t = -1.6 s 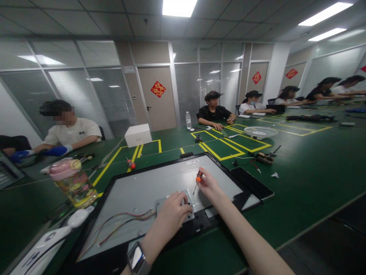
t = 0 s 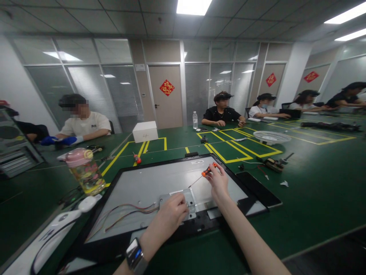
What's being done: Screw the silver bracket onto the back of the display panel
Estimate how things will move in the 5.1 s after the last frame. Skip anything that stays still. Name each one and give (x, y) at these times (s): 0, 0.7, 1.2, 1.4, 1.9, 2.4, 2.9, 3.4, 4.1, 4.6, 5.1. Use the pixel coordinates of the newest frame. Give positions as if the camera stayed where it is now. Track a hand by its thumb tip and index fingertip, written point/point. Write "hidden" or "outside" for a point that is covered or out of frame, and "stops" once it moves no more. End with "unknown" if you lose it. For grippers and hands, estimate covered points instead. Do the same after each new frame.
orange and black screwdriver: (204, 175) (201, 181) (197, 184) (198, 185) (199, 183) (199, 183) (192, 187) stops
left hand: (185, 209)/(185, 217) (185, 212)/(184, 218) (176, 200)/(180, 204) (173, 197)/(176, 201) (173, 196)/(176, 200) (173, 197)/(176, 201) (164, 194)/(168, 196) (153, 201)/(157, 204) (156, 204)/(159, 207) stops
right hand: (209, 163)/(214, 163) (202, 170)/(206, 161) (197, 176)/(200, 167) (197, 176)/(200, 167) (199, 174)/(203, 166) (199, 174)/(202, 166) (189, 179)/(189, 170) (192, 180)/(190, 173) (194, 178)/(190, 167) (194, 178)/(191, 172) (196, 175)/(191, 169)

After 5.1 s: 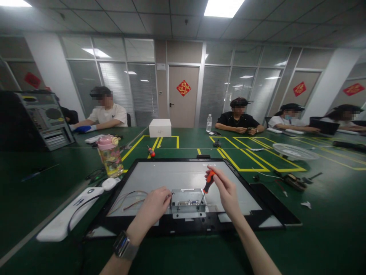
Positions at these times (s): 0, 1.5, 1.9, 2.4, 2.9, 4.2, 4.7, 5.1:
right hand: (213, 176)/(207, 169) (213, 176)/(207, 170) (214, 175)/(208, 171) (212, 177)/(207, 175) (212, 179)/(208, 175) (216, 177)/(212, 177) (215, 178)/(211, 177) (213, 176)/(208, 172)

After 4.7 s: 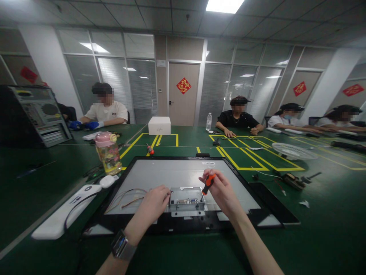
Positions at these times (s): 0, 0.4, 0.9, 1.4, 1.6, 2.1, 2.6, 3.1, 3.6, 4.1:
right hand: (215, 177)/(211, 176) (213, 176)/(208, 171) (212, 177)/(208, 172) (213, 178)/(209, 174) (214, 175)/(208, 170) stops

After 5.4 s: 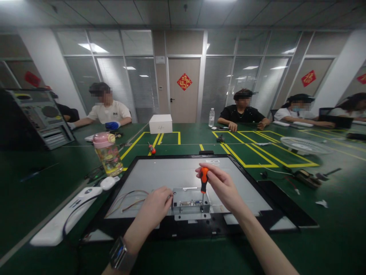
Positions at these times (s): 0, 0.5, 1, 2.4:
orange and black screwdriver: (204, 184) (208, 184) (209, 187) (212, 189)
right hand: (208, 173)/(200, 166) (215, 172)/(209, 167) (215, 174)/(212, 170) (221, 176)/(216, 174)

